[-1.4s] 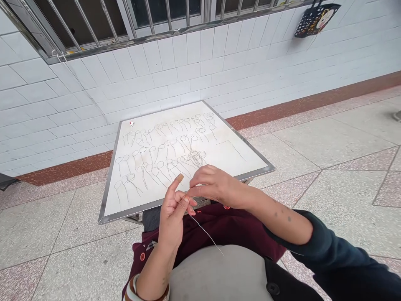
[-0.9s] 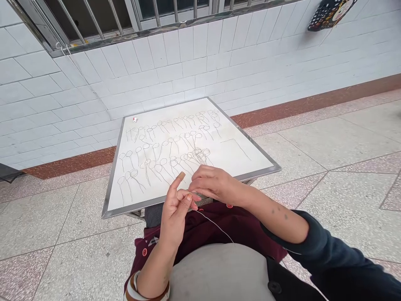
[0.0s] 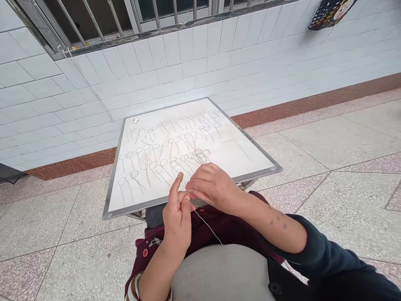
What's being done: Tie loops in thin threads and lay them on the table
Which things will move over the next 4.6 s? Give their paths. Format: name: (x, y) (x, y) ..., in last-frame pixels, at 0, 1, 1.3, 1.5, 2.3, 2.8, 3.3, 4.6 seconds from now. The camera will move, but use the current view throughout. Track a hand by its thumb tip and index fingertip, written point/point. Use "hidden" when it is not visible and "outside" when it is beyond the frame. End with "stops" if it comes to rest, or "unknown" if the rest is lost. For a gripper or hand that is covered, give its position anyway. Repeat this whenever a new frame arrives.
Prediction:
thin thread: (204, 222) (197, 200) (193, 214) (200, 214) (210, 209) (194, 203) (185, 202) (187, 205)
left hand: (188, 194)/(181, 176) (198, 208)/(185, 183) (190, 197)/(174, 175) (188, 193)/(177, 175) (175, 199)/(177, 186) (179, 201)/(179, 187) (176, 194)/(164, 178) (177, 194)/(169, 178)
right hand: (191, 189)/(191, 192) (195, 175)/(191, 179) (190, 183)/(187, 186) (190, 185)/(184, 183) (196, 196)/(190, 200) (196, 202)/(192, 207) (192, 205)/(190, 212) (194, 207)/(195, 217)

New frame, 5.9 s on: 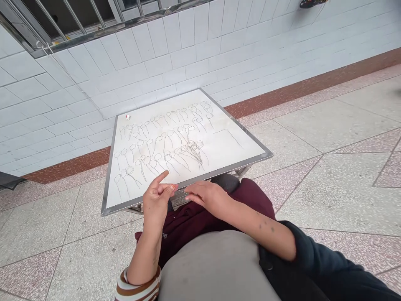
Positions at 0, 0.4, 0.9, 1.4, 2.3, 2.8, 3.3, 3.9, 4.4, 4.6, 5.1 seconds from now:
thin thread: (182, 192) (184, 193) (199, 185) (215, 186) (226, 138) (225, 135) (227, 140) stops
left hand: (174, 184)/(166, 173) (174, 184)/(167, 174) (160, 183)/(158, 174) (173, 185)/(171, 177) (166, 207)/(163, 203) unknown
right hand: (186, 199)/(184, 197) (190, 196)/(186, 198) (202, 183)/(197, 184) (207, 177)/(205, 179) (225, 144)/(227, 141) (224, 142)/(226, 139) (217, 150)/(214, 151) (205, 154)/(207, 155) (211, 153)/(210, 154) (205, 155)/(203, 156) (201, 156)/(200, 156)

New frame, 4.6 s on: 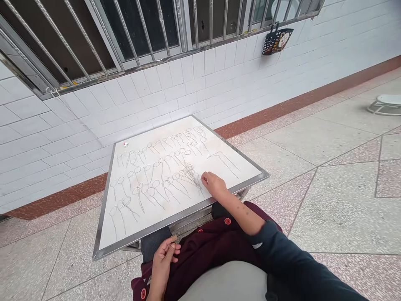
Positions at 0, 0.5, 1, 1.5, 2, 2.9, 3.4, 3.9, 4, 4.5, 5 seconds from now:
thin thread: hidden hidden hidden (200, 173) (198, 164) (181, 214) (181, 245) (187, 246) (192, 241) (191, 249) (202, 248)
left hand: (176, 243)/(177, 238) (174, 244)/(175, 238) (173, 244)/(174, 237) (174, 243)/(175, 237) (171, 229)/(172, 221) (182, 222)/(187, 216) (181, 225)/(174, 212) (175, 229)/(170, 213) (175, 230)/(168, 213) (179, 232)/(173, 213) (179, 235)/(174, 212)
right hand: (204, 179)/(203, 180) (200, 180)/(200, 180) (201, 172)/(201, 169) (199, 167)/(200, 167) (198, 160)/(200, 161) (182, 201)/(179, 200) (181, 211)/(181, 214) (186, 210)/(181, 209) (187, 209)/(182, 208) (182, 215)/(179, 217) (180, 229)/(181, 230)

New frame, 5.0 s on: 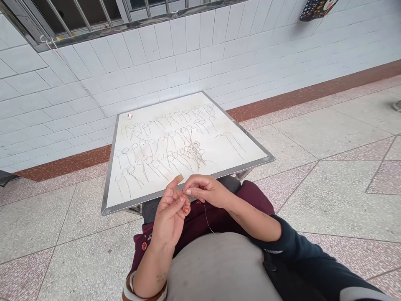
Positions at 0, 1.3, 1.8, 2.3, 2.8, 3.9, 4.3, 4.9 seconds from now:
thin thread: (204, 207) (212, 206) (189, 203) (187, 203) (188, 200) (183, 202) (182, 200) (186, 204)
left hand: (184, 195)/(180, 177) (183, 199)/(176, 177) (187, 201)/(180, 178) (181, 201)/(175, 179) (178, 199)/(171, 179) (169, 200)/(162, 181) (174, 200)/(168, 183) (184, 205)/(182, 188)
right hand: (186, 191)/(185, 193) (188, 195)/(189, 196) (192, 200)/(190, 202) (196, 199)/(196, 202) (195, 195)/(193, 190) (193, 191)/(195, 188) (190, 196)/(186, 185) (195, 198)/(187, 199)

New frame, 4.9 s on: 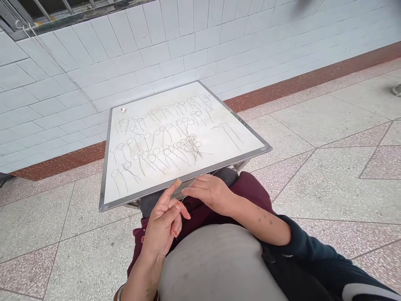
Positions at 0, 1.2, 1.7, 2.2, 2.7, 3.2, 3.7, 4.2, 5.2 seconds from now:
thin thread: (182, 199) (186, 196) (188, 191) (188, 191) (190, 191) (193, 186) (182, 200) (185, 190) (186, 189)
left hand: (181, 200)/(178, 183) (183, 196)/(182, 180) (183, 195)/(182, 177) (183, 199)/(183, 181) (173, 205)/(171, 186) (193, 184)/(183, 168) (173, 181)/(169, 168) (184, 187)/(180, 169) (185, 183)/(179, 168)
right hand: (192, 193)/(184, 193) (195, 194)/(188, 193) (195, 188)/(188, 189) (201, 184)/(193, 185) (205, 177)/(197, 177) (196, 186)/(191, 177) (196, 187)/(191, 187) (195, 189)/(190, 190) (195, 190)/(188, 193)

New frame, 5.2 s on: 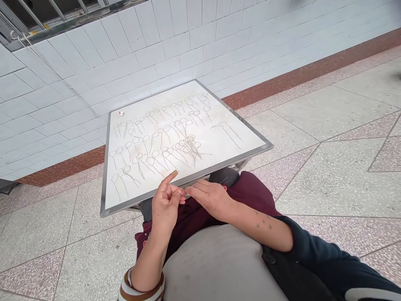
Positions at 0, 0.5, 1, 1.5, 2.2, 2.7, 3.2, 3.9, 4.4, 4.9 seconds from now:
thin thread: (184, 193) (185, 191) (185, 190) (181, 192) (182, 190) (178, 187) (181, 186) (182, 185) (188, 187) (187, 178)
left hand: (182, 187)/(176, 172) (180, 186)/(174, 172) (182, 189)/(177, 170) (175, 187)/(171, 171) (165, 185)/(162, 169) (165, 182)/(158, 165) (170, 177)/(163, 162) (171, 180)/(175, 162) (173, 177)/(176, 158) (176, 177)/(174, 165)
right hand: (193, 194)/(186, 196) (195, 192)/(185, 191) (194, 194)/(185, 191) (198, 193)/(185, 192) (206, 193)/(194, 193) (191, 191)/(188, 186) (192, 192)/(191, 196) (187, 184)/(185, 186) (183, 174)/(182, 178) (186, 170)/(182, 165)

